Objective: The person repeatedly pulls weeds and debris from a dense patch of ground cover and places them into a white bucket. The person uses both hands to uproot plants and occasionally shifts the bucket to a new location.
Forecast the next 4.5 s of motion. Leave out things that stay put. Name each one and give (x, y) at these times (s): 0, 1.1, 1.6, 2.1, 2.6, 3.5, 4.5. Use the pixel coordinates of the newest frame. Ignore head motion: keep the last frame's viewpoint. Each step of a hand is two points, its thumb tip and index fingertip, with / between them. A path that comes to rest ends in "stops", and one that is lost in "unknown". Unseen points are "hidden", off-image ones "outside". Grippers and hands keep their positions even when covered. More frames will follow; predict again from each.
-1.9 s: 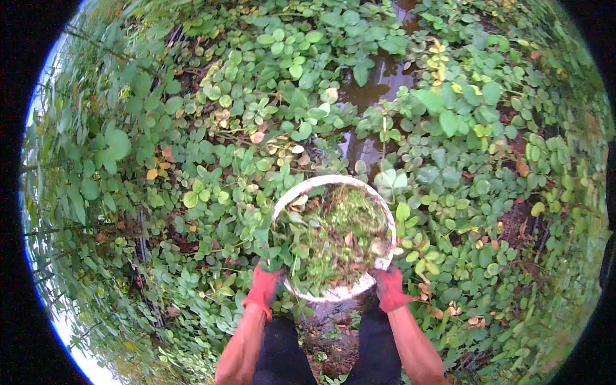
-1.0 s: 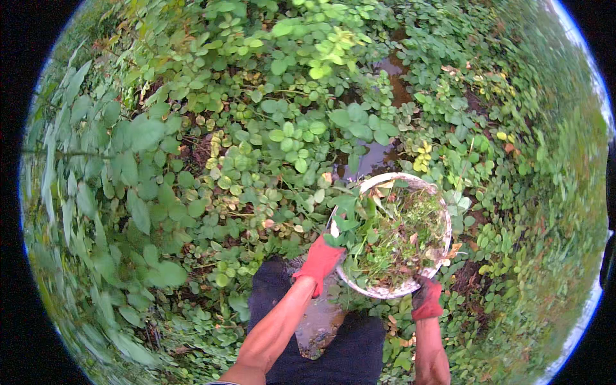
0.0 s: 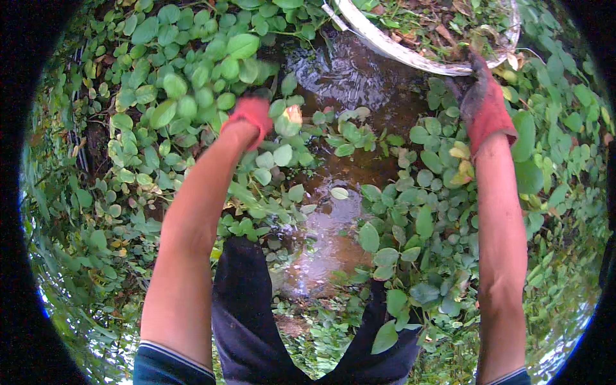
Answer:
white plastic bucket: (428, 24) outside stops
clump of narrow-leaved weeds: hidden (303, 172) (308, 101) (303, 153) (299, 152) outside outside
left hand: (269, 116)/(260, 120) (261, 220)/(243, 222) (264, 219)/(251, 219) (263, 217)/(252, 215) (258, 223)/(242, 223) (266, 201)/(255, 203) (252, 161)/(248, 159)
right hand: (475, 52)/(466, 48) (304, 187)/(307, 186) (298, 111)/(306, 109) (300, 151)/(304, 149) (302, 160)/(307, 146) outside/(493, 3) (347, 151)/(350, 141)

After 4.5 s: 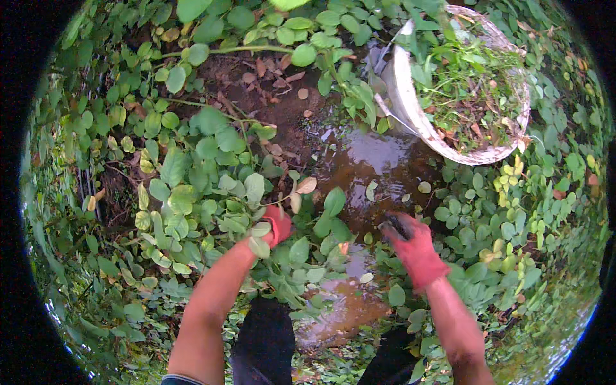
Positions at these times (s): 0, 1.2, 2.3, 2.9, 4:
left hand: (284, 227)/(278, 224) (298, 219)/(295, 214) (314, 221)/(310, 206) (461, 278)/(448, 256) (495, 280)/(501, 253)
right hand: (388, 231)/(388, 220) (355, 147)/(358, 134) (513, 190)/(518, 187) (472, 284)/(470, 282) (527, 219)/(528, 207)

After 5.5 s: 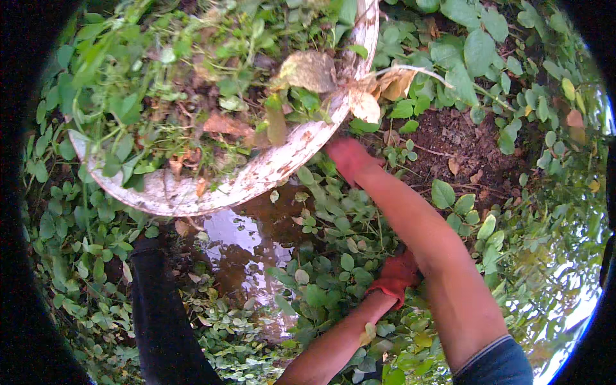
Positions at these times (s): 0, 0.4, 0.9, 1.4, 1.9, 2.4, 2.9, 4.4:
bunch of long-stemmed leafy weeds: hidden (387, 164) (339, 180) (440, 131) (463, 152) hidden outside hidden
left hand: (420, 267)/(422, 252) (413, 270)/(418, 244) (416, 275)/(418, 250) (407, 269)/(411, 244) (406, 270)/(410, 243) (370, 261)/(367, 232) (207, 287)/(202, 264) (118, 215)/(116, 202)
right hand: (347, 171)/(338, 157) (389, 205)/(385, 192) (364, 197)/(356, 181) (464, 165)/(465, 156) (467, 173)/(467, 168) unknown

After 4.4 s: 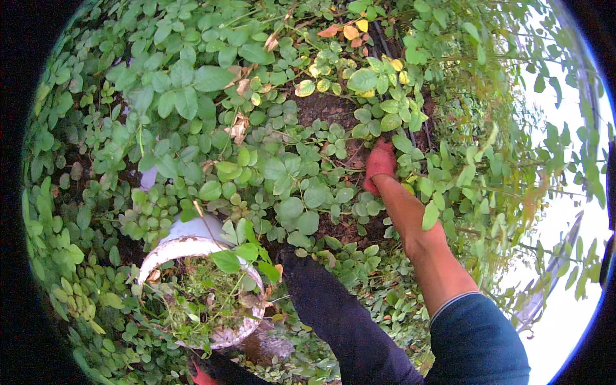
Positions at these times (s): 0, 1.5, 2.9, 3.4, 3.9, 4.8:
left hand: (195, 354)/(184, 348) (328, 265)/(326, 239) (353, 156)/(337, 137) stops
right hand: (370, 144)/(376, 142) (349, 120)/(345, 115) (329, 106)/(315, 79) (361, 122)/(345, 100) (337, 67)/(326, 50) (350, 82)/(346, 75)

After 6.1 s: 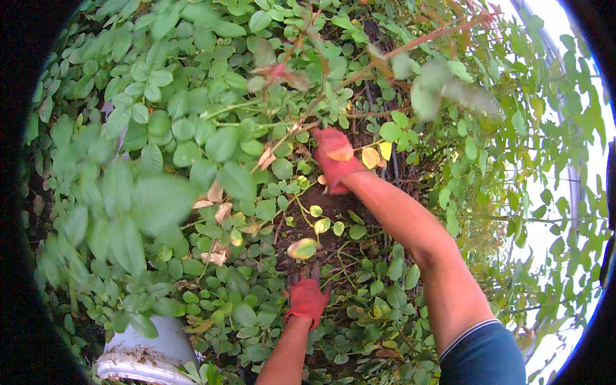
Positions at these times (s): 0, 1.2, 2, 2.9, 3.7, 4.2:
white plastic bucket: (149, 358) (149, 358) (149, 358) (149, 358) (149, 358) (168, 372)
handful of thin feathery weeds: (311, 142) (317, 168) (117, 383) (151, 379) hidden hidden
left hand: (331, 290)/(315, 264) (326, 287)/(309, 265) outside (146, 382)/(134, 367) unknown
right hand: (317, 157)/(318, 138) (311, 180)/(314, 171) outside/(117, 367) outside/(143, 384) outside/(237, 377) (222, 380)/(217, 371)

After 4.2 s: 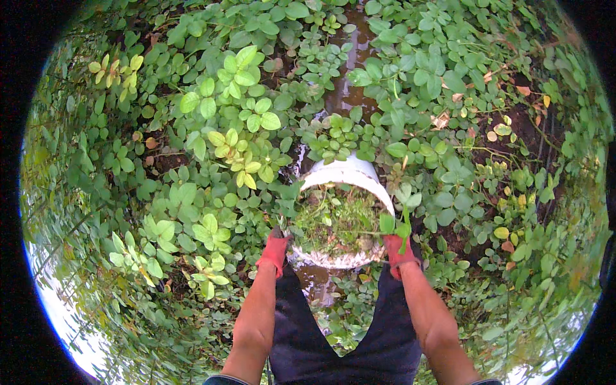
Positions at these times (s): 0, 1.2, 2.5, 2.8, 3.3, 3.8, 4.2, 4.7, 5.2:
white plastic bucket: (340, 218) (351, 249) outside hidden hidden hidden hidden hidden hidden
left hand: (288, 242)/(285, 226) (276, 263)/(269, 241) outside unknown
right hand: (386, 236)/(386, 228) (393, 287)/(396, 276) outside unknown

